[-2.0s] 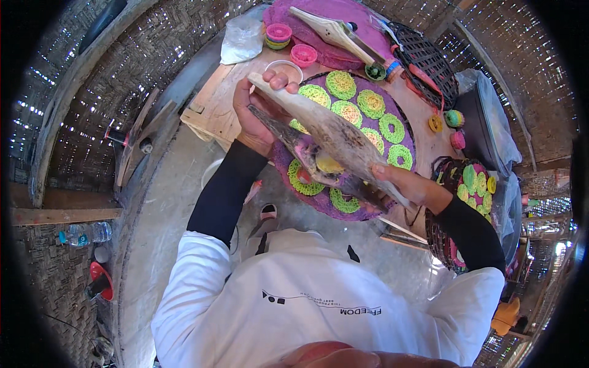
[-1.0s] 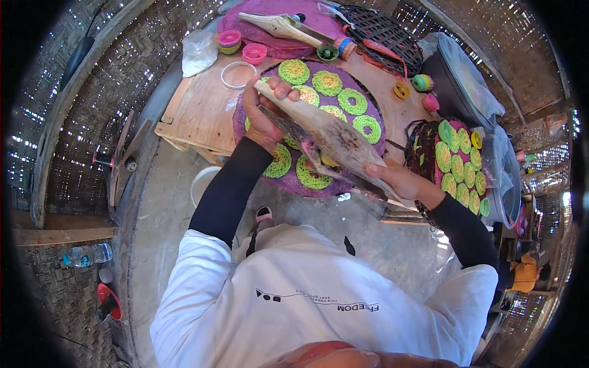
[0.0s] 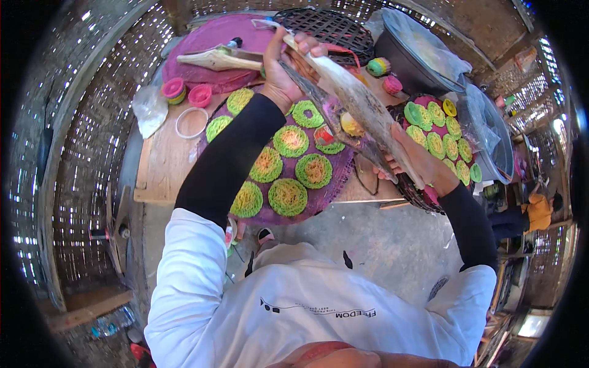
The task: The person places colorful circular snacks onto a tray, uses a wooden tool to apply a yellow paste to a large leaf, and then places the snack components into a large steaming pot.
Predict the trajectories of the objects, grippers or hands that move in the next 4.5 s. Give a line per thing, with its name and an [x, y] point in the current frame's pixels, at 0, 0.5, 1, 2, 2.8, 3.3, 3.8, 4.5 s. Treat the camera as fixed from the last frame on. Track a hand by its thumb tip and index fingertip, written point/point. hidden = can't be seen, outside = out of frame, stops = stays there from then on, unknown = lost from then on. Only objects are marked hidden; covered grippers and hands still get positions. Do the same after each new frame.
wooden dough press: [354, 109] [359, 119] [354, 108] [321, 83] [144, 165] [151, 213] [149, 185] [246, 133]
purple tray of green snacks: [278, 155] [278, 155] [278, 155] [278, 155] [278, 155] [276, 150] [306, 160] [458, 189]
left hand: [278, 27]/[290, 44] [321, 46]/[322, 62] [316, 36]/[316, 51] [269, 25]/[276, 37] [151, 183]/[142, 150] [154, 224]/[144, 207] [155, 201]/[148, 185] [240, 149]/[227, 138]
right hand: [393, 126]/[373, 147] [385, 143]/[368, 166] [375, 133]/[367, 155] [346, 101]/[348, 124] [327, 201]/[327, 209] [324, 195]/[317, 188] [373, 220]/[370, 198] [462, 263]/[466, 248]

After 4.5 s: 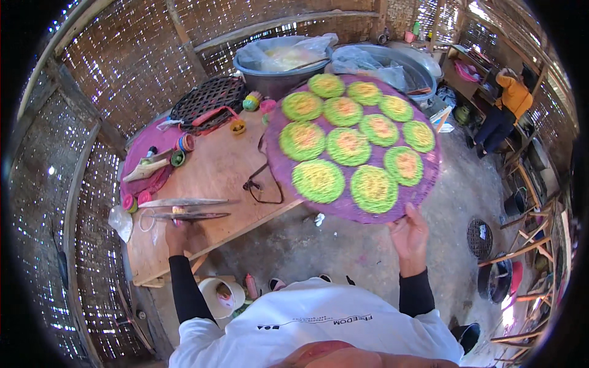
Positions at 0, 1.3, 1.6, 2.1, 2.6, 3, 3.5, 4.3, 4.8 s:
purple tray of green snacks: [352, 145] [411, 154] [411, 153] [338, 123] [306, 123] [300, 125] [302, 130] stops
left hand: [187, 222]/[177, 218] [199, 170]/[191, 168] [188, 168]/[178, 169] [170, 191]/[168, 177] [169, 199]/[168, 182] [167, 190]/[166, 174] [164, 152]/[163, 142] [151, 122]/[162, 113] [152, 104]/[164, 104]
right hand: [407, 207]/[406, 189] [448, 240]/[448, 227] [447, 246]/[452, 232] [376, 195]/[377, 182] [332, 168]/[338, 157] [336, 155]/[324, 159] [405, 161]/[404, 166] [433, 126]/[422, 128] [429, 63]/[420, 65]

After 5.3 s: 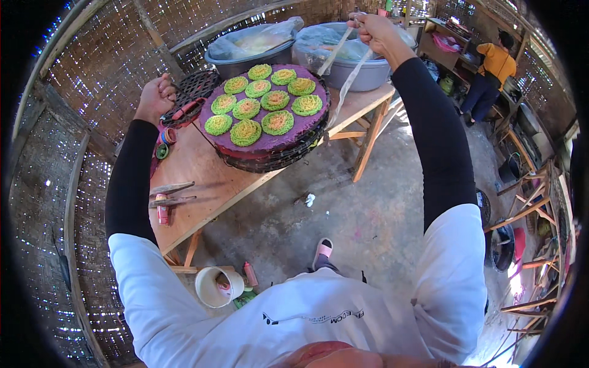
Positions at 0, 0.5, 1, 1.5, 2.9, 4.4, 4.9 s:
purple tray of green snacks: [264, 106] [323, 152] [423, 169] [356, 131] [277, 126] [269, 109] [269, 109]
stack of woven trays with straps: [269, 155] [321, 221] [419, 249] [384, 205] [313, 172] [344, 103] [344, 103]
domed metal pot lid: [379, 27] [379, 27] [379, 27] [379, 27] [379, 27] [379, 27] [390, 38]
left hand: [163, 76]/[164, 75] [204, 43]/[215, 41] [290, 19]/[311, 34] [167, 43]/[199, 47] [188, 89]/[202, 96] [409, 127]/[403, 122] [389, 170]/[380, 172]
right hand: [355, 14]/[349, 15] [426, 20]/[419, 17] [515, 44]/[513, 52] outside/[433, 5] [252, 51]/[238, 41] [406, 44]/[404, 44] [382, 22]/[384, 22]

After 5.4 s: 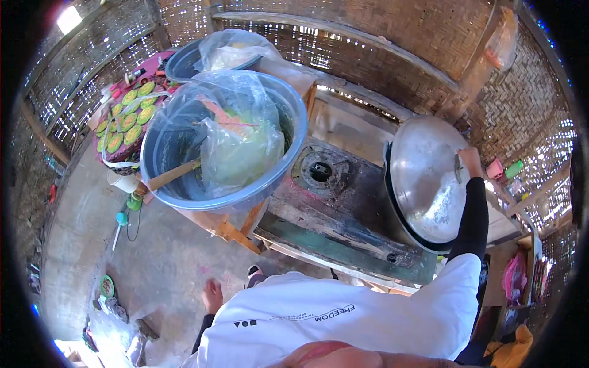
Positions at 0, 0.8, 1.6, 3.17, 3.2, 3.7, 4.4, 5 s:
domed metal pot lid: [430, 179] [358, 44] [341, 95] hidden hidden hidden hidden hidden
left hand: [219, 284]/[215, 283] [187, 288]/[175, 284] [205, 319]/[197, 315] [91, 217]/[83, 211] [88, 209]/[80, 202] [96, 132]/[93, 124] [123, 121]/[124, 114] [113, 103]/[114, 102]
right hand: [456, 152]/[463, 152] [395, 32]/[401, 40] [368, 80]/[370, 86] [232, 45]/[236, 41] [209, 55]/[213, 50] [124, 125]/[130, 123] [117, 120]/[124, 124] [112, 98]/[116, 102]

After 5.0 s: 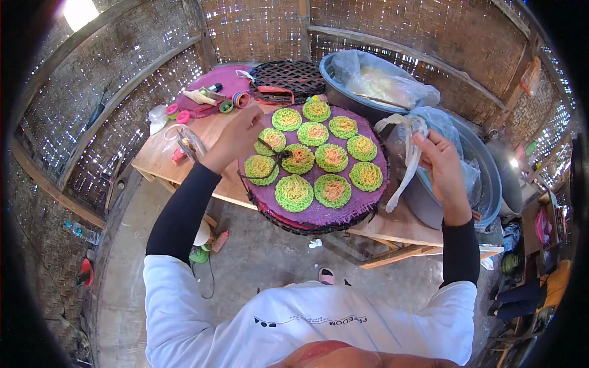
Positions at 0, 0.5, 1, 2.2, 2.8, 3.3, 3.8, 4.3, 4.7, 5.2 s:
purple tray of green snacks: [313, 161] [313, 161] [313, 161] [313, 161] [316, 162] [336, 245] [471, 357] [510, 318] [501, 316] [499, 316]
stack of woven trays with straps: [311, 228] [311, 228] [311, 228] [311, 228] [301, 229] [340, 330] hidden [482, 354] [467, 351] [464, 356]
left hand: [264, 128]/[262, 126] [282, 157]/[281, 148] [201, 109]/[206, 106] [169, 170]/[170, 177] [177, 77]/[208, 99] [181, 49]/[231, 89] [487, 124]/[449, 171] [554, 190]/[533, 217] [562, 195]/[540, 215] [561, 182]/[540, 208]
right hand: [417, 135]/[408, 140] [409, 142]/[401, 142] [438, 131]/[428, 132] [457, 76]/[446, 80] [425, 46]/[419, 65] [508, 84]/[501, 125] unknown

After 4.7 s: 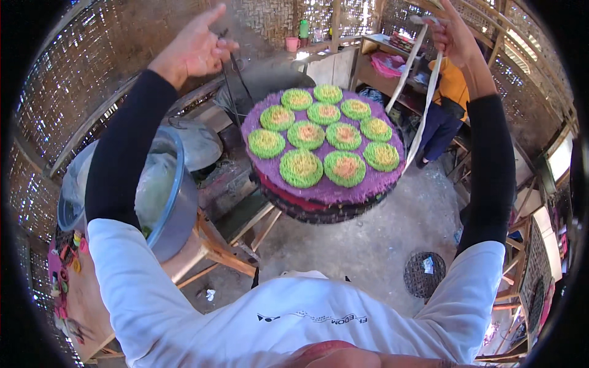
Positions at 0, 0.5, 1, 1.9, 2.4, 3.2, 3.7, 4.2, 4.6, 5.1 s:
stack of woven trays with straps: [322, 210] [322, 218] [335, 196] [333, 187] [333, 187] [333, 187] [333, 187] [333, 187] hidden hidden
domed metal pot lid: [195, 145] [195, 145] [195, 145] [195, 145] [195, 145] [179, 180] [143, 119] [262, 61] [315, 123] [309, 138]
left hand: [226, 8]/[238, 45] [200, 9]/[222, 43] [229, 46]/[243, 82] [286, 93]/[285, 101] [341, 107]/[341, 98] [283, 360]/[279, 362] [272, 347]/[270, 349] [255, 327]/[254, 328] [246, 321]/[249, 323] [263, 335]/[264, 337]
right hand: [453, 6]/[440, 20] outside [415, 9]/[397, 18] [280, 126]/[280, 125] [341, 223]/[326, 217] [167, 143]/[179, 136] [161, 69]/[172, 65] outside [308, 70]/[317, 62] [304, 91]/[310, 84]

